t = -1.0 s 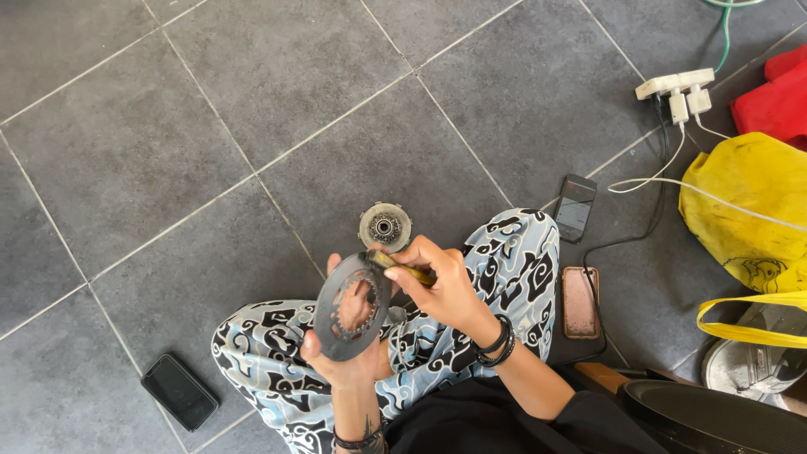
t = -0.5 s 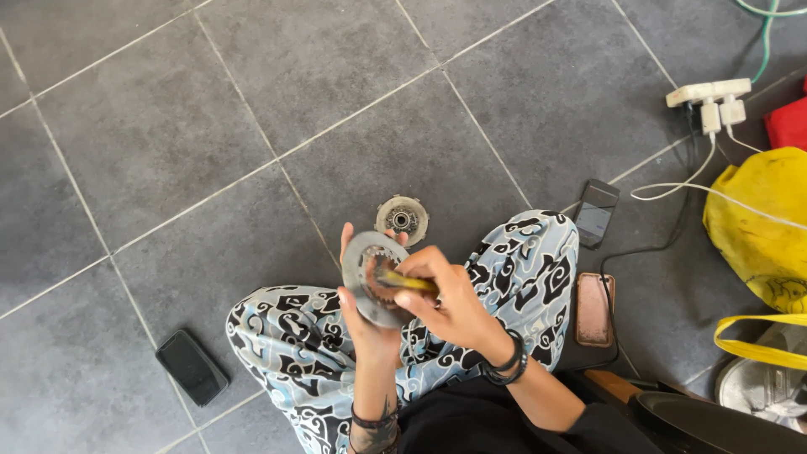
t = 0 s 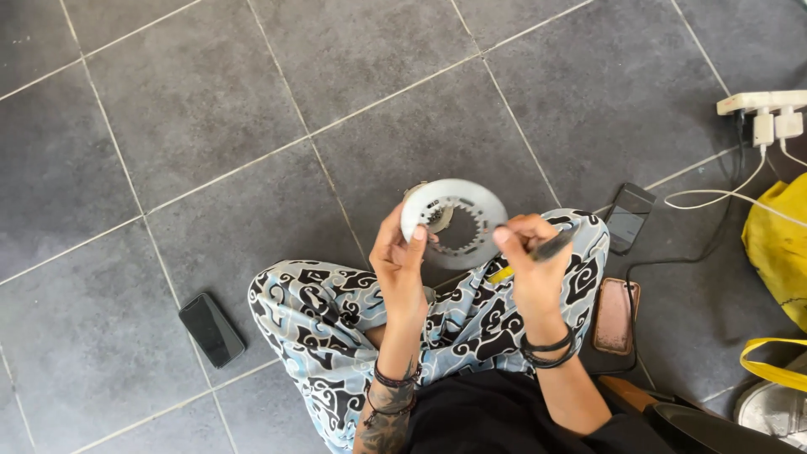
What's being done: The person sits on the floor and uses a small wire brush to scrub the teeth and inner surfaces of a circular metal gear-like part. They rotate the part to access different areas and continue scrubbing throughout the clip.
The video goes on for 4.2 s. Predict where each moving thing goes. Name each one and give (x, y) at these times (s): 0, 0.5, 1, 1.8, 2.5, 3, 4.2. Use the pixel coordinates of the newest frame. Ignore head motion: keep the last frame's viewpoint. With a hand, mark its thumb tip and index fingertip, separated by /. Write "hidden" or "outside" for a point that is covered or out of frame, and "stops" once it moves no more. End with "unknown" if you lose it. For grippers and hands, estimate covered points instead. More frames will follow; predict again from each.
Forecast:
toothed metal ring plate: (454, 224) (457, 235) (459, 239) (457, 239) (469, 261) (470, 260) (441, 243)
yellow-handled wire brush: (533, 255) (529, 259) (526, 259) (517, 265) (515, 276) (516, 274) (494, 250)
left hand: (422, 223)/(414, 203) (410, 229)/(420, 256) (411, 232)/(421, 259) (420, 234)/(430, 247) (430, 234)/(462, 258) (430, 238)/(460, 261) (398, 250)/(441, 208)
right hand: (493, 229)/(500, 233) (500, 234)/(503, 235) (502, 232)/(501, 235) (506, 236)/(492, 231) (527, 255)/(483, 256) (525, 250)/(481, 242) (487, 241)/(489, 241)

